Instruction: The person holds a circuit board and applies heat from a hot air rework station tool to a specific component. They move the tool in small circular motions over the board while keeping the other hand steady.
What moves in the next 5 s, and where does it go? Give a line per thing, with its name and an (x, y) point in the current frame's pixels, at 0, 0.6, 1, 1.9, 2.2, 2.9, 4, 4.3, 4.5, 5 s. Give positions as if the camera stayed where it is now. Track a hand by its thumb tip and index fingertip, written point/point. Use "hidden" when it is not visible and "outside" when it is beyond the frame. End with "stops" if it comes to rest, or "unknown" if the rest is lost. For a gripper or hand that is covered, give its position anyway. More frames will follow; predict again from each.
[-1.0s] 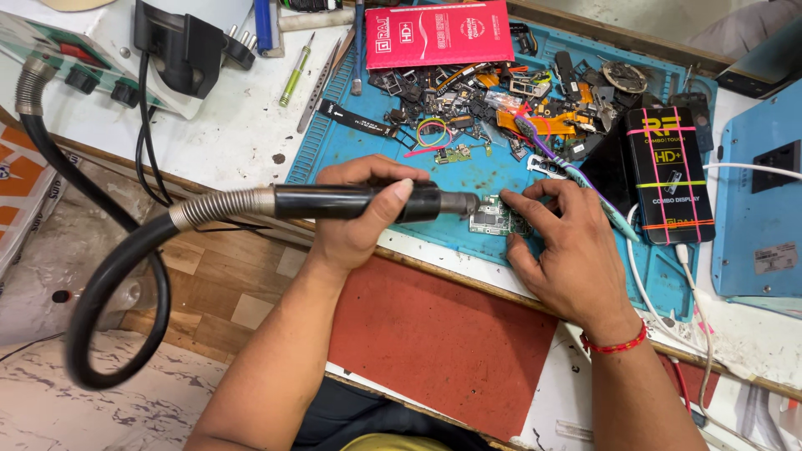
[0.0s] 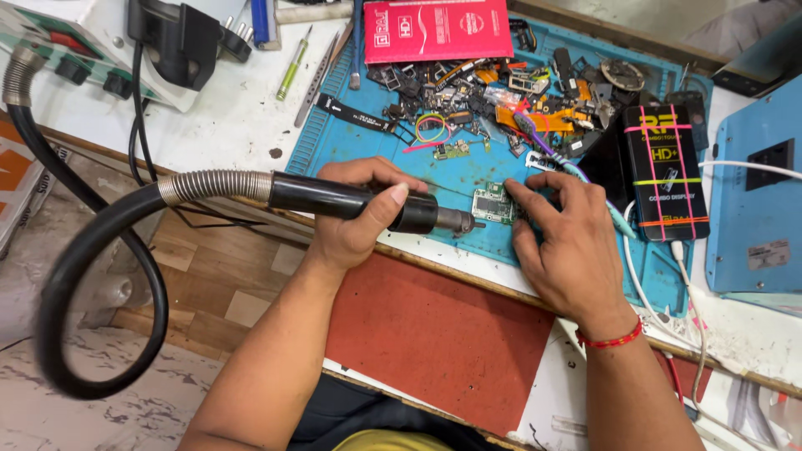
black hot air gun with hose: (355, 203) (351, 199) (360, 203) (363, 201) (363, 212) (366, 217) (363, 208) (362, 204) (370, 216) (371, 214)
left hand: (401, 184)/(412, 186) (399, 186)/(412, 184) (408, 186)/(419, 184) (410, 197)/(420, 180) (417, 208)/(424, 189) (414, 210)/(426, 196) (412, 201)/(422, 190) (410, 193)/(420, 180) (418, 203)/(426, 189) (420, 198)/(426, 185)

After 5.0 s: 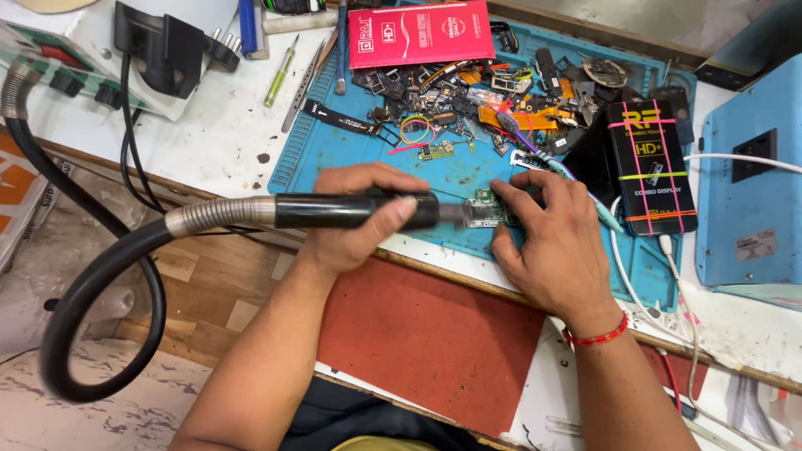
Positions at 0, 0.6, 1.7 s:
black hot air gun with hose: (357, 212) (352, 200) (334, 213)
left hand: (404, 194)/(411, 182) (403, 197)/(413, 182) (386, 198)/(400, 188)

